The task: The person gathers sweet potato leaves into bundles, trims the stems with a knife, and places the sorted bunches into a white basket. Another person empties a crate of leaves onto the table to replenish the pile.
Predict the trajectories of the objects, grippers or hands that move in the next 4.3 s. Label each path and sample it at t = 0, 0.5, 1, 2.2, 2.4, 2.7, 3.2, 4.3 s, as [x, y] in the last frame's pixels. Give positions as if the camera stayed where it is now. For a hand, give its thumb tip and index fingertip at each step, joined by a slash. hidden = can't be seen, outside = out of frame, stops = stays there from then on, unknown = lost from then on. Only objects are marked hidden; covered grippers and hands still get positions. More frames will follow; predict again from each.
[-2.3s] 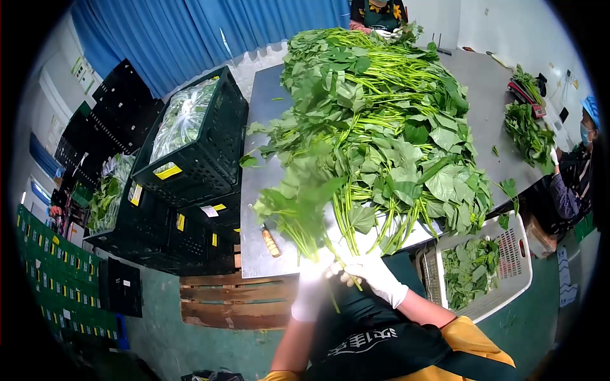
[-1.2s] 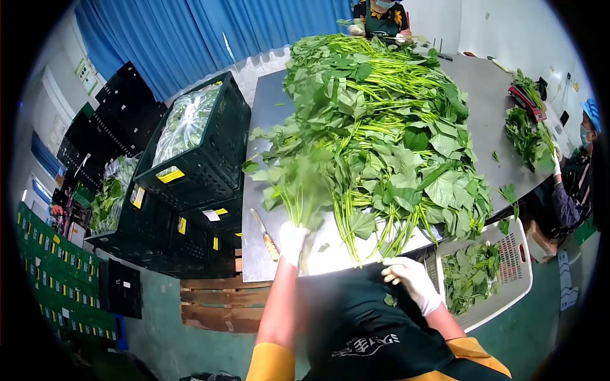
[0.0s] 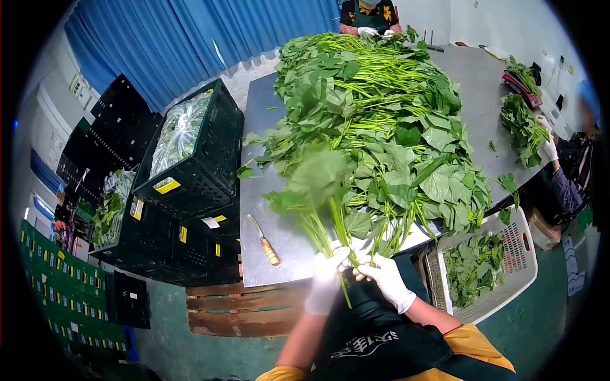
bundle of sweet potato leaves: [310, 210] [294, 217] [266, 217] [245, 196] [273, 200] [299, 201] [274, 211] [253, 225]
leafy sweet potato stem: [339, 216] [339, 216] [338, 210] [389, 164] [339, 168] hidden hidden hidden
left hand: [348, 249]/[349, 243] [335, 247]/[332, 248] [302, 247]/[298, 239] [296, 219]/[288, 215] [315, 223]/[313, 221] [347, 236]/[345, 230] [315, 239]/[314, 230] [289, 253]/[283, 238]
right hand: [361, 267]/[356, 265] [414, 250]/[406, 244] [353, 260]/[361, 253] [376, 236]/[370, 231] [364, 243]/[360, 243] [360, 257]/[356, 253] [458, 236]/[443, 213] [370, 248]/[371, 245]

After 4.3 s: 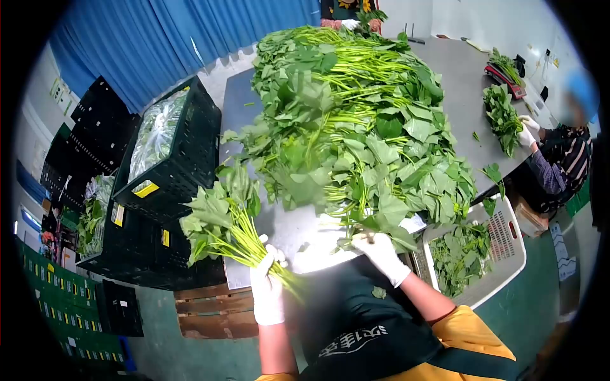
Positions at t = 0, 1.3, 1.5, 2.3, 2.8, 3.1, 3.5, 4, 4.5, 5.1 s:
bundle of sweet potato leaves: [232, 227] [294, 207] [285, 204] [296, 207] [299, 207] [256, 212] [253, 225] [249, 223] [251, 226] [293, 210]
leafy sweet potato stem: hidden hidden [364, 204] [369, 167] hidden hidden hidden hidden hidden hidden
leafy sweet potato stem: hidden hidden hidden hidden hidden hidden hidden hidden [372, 194] [333, 204]
left hand: [270, 254]/[264, 239] [328, 246]/[322, 242] [328, 244]/[320, 239] [328, 237]/[320, 229] [341, 247]/[339, 244] [295, 241]/[292, 234] [285, 249]/[276, 236] [296, 246]/[285, 236] [298, 248]/[289, 239] [328, 244]/[325, 234]
right hand: [354, 244]/[354, 241] [339, 268]/[339, 267] [401, 246]/[398, 244] [365, 233]/[360, 227] [349, 257]/[351, 257] [441, 220]/[435, 221] [358, 245]/[355, 234] [399, 244]/[392, 228] [374, 241]/[372, 233] [344, 253]/[345, 237]

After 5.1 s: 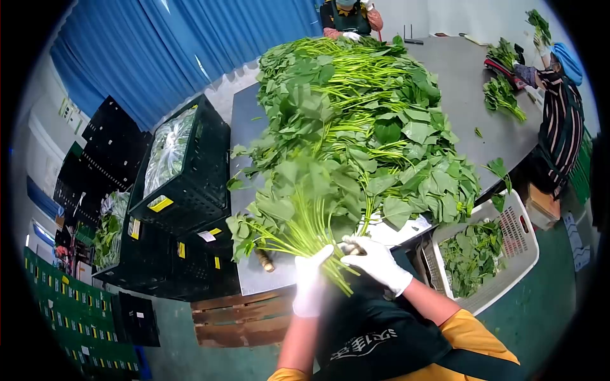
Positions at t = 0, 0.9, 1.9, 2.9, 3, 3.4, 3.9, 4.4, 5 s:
bundle of sweet potato leaves: [297, 217] [239, 230] [250, 241] [268, 228] [270, 225] [283, 227] [287, 217] [249, 232] [271, 223]
leafy sweet potato stem: hidden hidden [332, 168] [387, 147] [378, 154] hidden hidden hidden hidden
left hand: [331, 247]/[329, 238] [276, 246]/[268, 236] [294, 246]/[286, 245] [318, 236]/[309, 233] [322, 236]/[314, 233] [312, 246]/[310, 239] [326, 255]/[322, 247] [285, 258]/[278, 251] [309, 261]/[298, 250]
right hand: [347, 256]/[348, 240] [485, 215]/[474, 203] [355, 206]/[360, 203] [388, 188]/[390, 188] [381, 196]/[384, 195] [349, 242]/[341, 229] [399, 242]/[396, 238] [319, 273]/[311, 252] [440, 258]/[442, 247]

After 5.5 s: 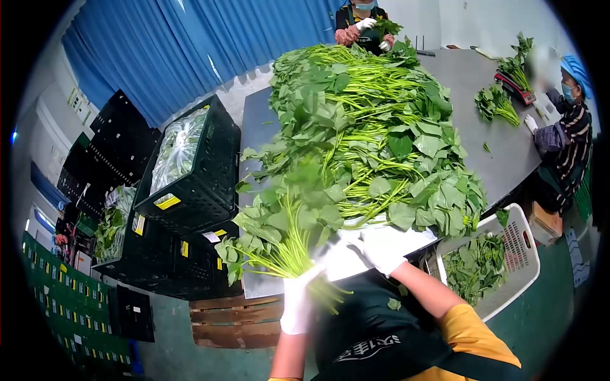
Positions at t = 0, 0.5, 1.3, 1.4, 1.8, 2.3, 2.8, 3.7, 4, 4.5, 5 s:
bundle of sweet potato leaves: [281, 236] [290, 242] [297, 246] [299, 243] [282, 244] [282, 257] [279, 246] [309, 234] [262, 235] [255, 245] [265, 244]
leafy sweet potato stem: hidden hidden hidden hidden [393, 202] [349, 201] [299, 232] hidden hidden hidden hidden
handful of sweet potato stems: hidden hidden hidden hidden hidden hidden hidden hidden hidden [411, 174] [435, 149]
left hand: [321, 266]/[311, 262] [333, 270]/[324, 264] [331, 288]/[322, 273] [332, 282]/[325, 270] [321, 278]/[313, 266] [312, 268]/[308, 261] [327, 264]/[330, 257] [361, 271]/[358, 262] [312, 261]/[301, 249] [305, 276]/[292, 262] [304, 266]/[294, 255]
right hand: [351, 242]/[360, 237] [337, 253]/[337, 251] [427, 205]/[427, 189] [391, 226]/[388, 210] [363, 238]/[368, 229] [373, 261]/[364, 252] [364, 257]/[347, 250] [390, 267]/[385, 263] [501, 233]/[484, 218] [384, 158]/[376, 168] [378, 184]/[362, 193]

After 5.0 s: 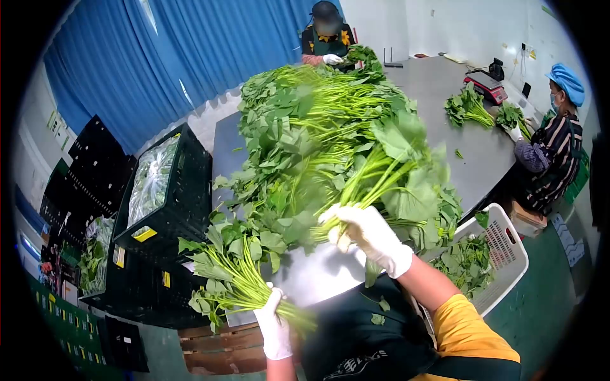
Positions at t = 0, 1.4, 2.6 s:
bundle of sweet potato leaves: [238, 274] [244, 281] [275, 255]
handful of sweet potato stems: [391, 176] [402, 222] [402, 222]
leafy sweet potato stem: hidden [336, 208] [324, 231]
left hand: [279, 294]/[268, 284] [294, 289]/[281, 282] [316, 270]/[310, 261]
right hand: [340, 212]/[326, 221] [340, 249]/[332, 243] [329, 276]/[329, 272]

